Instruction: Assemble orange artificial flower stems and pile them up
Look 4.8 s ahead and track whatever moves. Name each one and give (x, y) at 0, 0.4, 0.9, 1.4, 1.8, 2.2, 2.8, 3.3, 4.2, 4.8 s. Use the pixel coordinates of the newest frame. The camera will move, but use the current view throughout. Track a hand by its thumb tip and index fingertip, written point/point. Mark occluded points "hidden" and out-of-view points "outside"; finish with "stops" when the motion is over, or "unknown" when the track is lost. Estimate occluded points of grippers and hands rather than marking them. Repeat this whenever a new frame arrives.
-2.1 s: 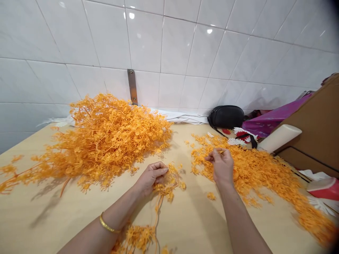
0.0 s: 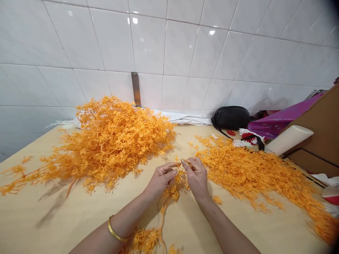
orange artificial flower branch: (163, 210) (161, 214) (162, 215) (160, 218) (160, 222) (161, 220) (161, 220) (162, 213) stops
left hand: (180, 171)/(180, 166) (177, 175)/(180, 174) (179, 181)/(183, 186) (175, 177)/(175, 185) (180, 195)/(180, 203) (181, 183)/(181, 190) (166, 164)/(164, 173) (165, 163)/(166, 171) (164, 162)/(168, 165) (163, 160)/(172, 158)
right hand: (184, 161)/(182, 166) (207, 151)/(206, 160) (181, 164)/(184, 169) (227, 150)/(223, 153) (196, 158)/(189, 156) (184, 162)/(187, 170) (178, 172)/(178, 169) (175, 174)/(174, 160) (214, 154)/(217, 149) (170, 171)/(173, 175)

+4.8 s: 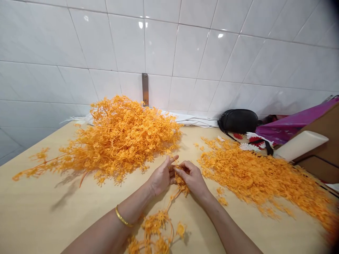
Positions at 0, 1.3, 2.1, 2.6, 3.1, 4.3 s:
orange artificial flower branch: (167, 210) (158, 205) (158, 217) (153, 222) (157, 218) (158, 218)
left hand: (171, 157)/(179, 157) (173, 160)/(175, 164) (175, 156)/(172, 152) (188, 169)/(186, 159) (186, 170)/(184, 178) (181, 168)/(177, 175)
right hand: (177, 169)/(179, 173) (220, 153)/(217, 151) (190, 159)/(193, 165) (193, 156)/(193, 162) (183, 165)/(183, 163) (193, 164)/(191, 156)

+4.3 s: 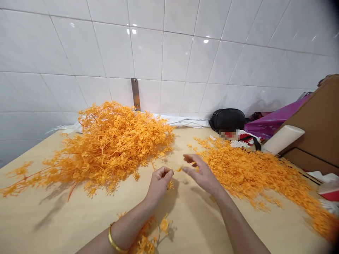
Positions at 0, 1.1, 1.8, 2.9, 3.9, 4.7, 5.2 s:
orange artificial flower branch: (153, 224) (143, 238) (164, 221) (155, 216) (151, 218) (153, 223) (155, 222)
left hand: (173, 170)/(170, 178) (177, 173)/(176, 183) (185, 187)/(190, 183) (169, 172)/(168, 171) (170, 174)/(168, 174) (174, 172)/(168, 176) (164, 163)/(166, 165)
right hand: (185, 165)/(183, 157) (181, 157)/(184, 168) (202, 177)/(201, 164) (177, 170)/(178, 172) (175, 168)/(176, 173) (181, 161)/(184, 169) (180, 164)/(179, 161)

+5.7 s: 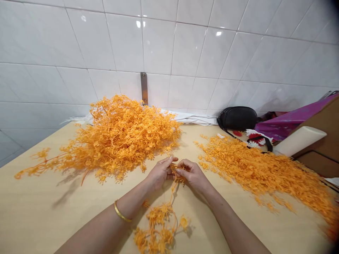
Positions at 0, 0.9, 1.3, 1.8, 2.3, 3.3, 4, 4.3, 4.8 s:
orange artificial flower branch: (164, 213) (156, 213) (155, 209) (153, 212) (154, 206) (153, 211) (152, 211) stops
left hand: (174, 157)/(178, 160) (182, 167)/(179, 171) (182, 163)/(181, 166) (177, 163)/(178, 165) (172, 159)/(171, 161) (181, 169)/(177, 171) (179, 176)/(178, 173) (179, 171)/(176, 171) (181, 174)/(181, 176)
right hand: (177, 169)/(178, 171) (183, 163)/(184, 170) (189, 156)/(188, 162) (218, 151)/(216, 149) (202, 152)/(205, 159) (189, 157)/(188, 155) (187, 162)/(188, 158) (186, 164)/(185, 162) (186, 166)/(187, 169)

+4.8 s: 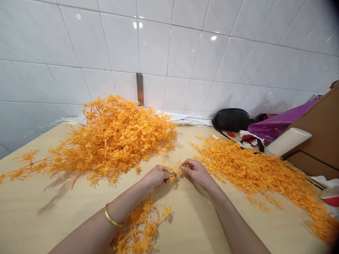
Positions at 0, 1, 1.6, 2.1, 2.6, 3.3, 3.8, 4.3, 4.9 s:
orange artificial flower branch: (145, 216) (144, 219) (147, 213) (147, 216) (147, 221) (147, 225) (148, 217) stops
small orange flower sprig: hidden hidden hidden hidden (179, 168) (198, 165) (190, 164) (186, 166) (226, 153)
left hand: (176, 176)/(176, 178) (174, 173)/(173, 177) (172, 171)/(173, 172) (175, 167)/(175, 174) (176, 175)/(173, 180) (184, 179)/(179, 185) (172, 167)/(169, 169) (176, 167)/(173, 173) (171, 162)/(171, 167)

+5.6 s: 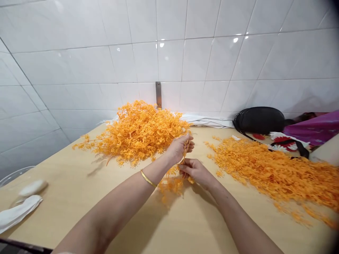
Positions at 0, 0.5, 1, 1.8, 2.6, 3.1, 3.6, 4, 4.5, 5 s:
orange artificial flower branch: (173, 180) (190, 178) (191, 176) (191, 172) (179, 167) (184, 172) (180, 172) (183, 171) (181, 176) (183, 174)
left hand: (190, 134)/(192, 140) (189, 166)/(188, 168) (184, 159)/(185, 158) (181, 155)/(180, 158) (172, 149)/(172, 151) (184, 160)/(183, 156) (177, 153)/(178, 153) (176, 150)/(177, 153) (186, 158)/(184, 161) (187, 158)/(187, 161)
right hand: (178, 164)/(182, 170) (189, 158)/(194, 165) (189, 157)/(190, 159) (193, 156)/(195, 154) (189, 163)/(191, 165) (190, 155)/(193, 158) (181, 166)/(181, 156) (187, 167)/(186, 169) (187, 155)/(191, 160) (195, 150)/(198, 156)

